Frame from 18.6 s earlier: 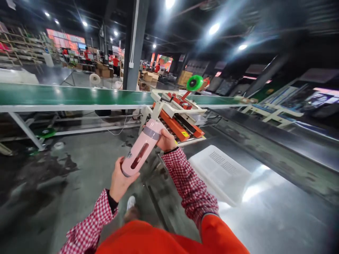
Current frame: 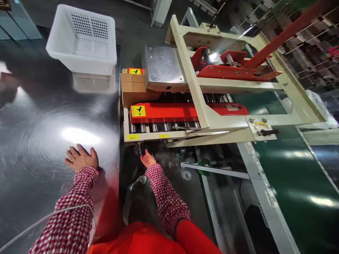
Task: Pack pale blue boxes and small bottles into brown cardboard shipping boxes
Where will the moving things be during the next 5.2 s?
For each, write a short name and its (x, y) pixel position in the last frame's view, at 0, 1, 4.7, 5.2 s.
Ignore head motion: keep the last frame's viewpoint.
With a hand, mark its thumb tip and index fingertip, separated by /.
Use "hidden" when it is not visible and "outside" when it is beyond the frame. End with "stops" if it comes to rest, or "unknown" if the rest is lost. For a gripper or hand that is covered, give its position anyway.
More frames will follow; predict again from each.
right hand: (145, 149)/(144, 150) (144, 147)/(147, 151) (124, 157)/(124, 162) unknown

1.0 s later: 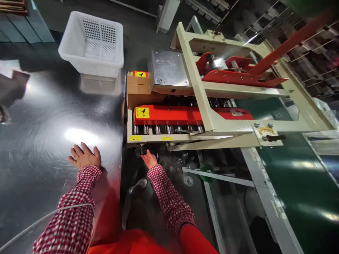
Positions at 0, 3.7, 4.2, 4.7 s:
right hand: (147, 149)/(149, 154) (126, 158)/(126, 164) unknown

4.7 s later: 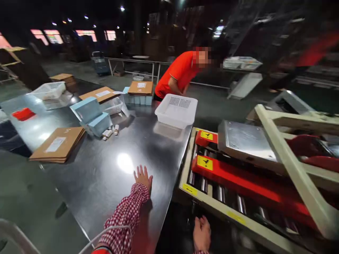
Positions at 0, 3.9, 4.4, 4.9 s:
brown cardboard shipping box with white label: (57, 143) hidden (81, 158) (78, 158)

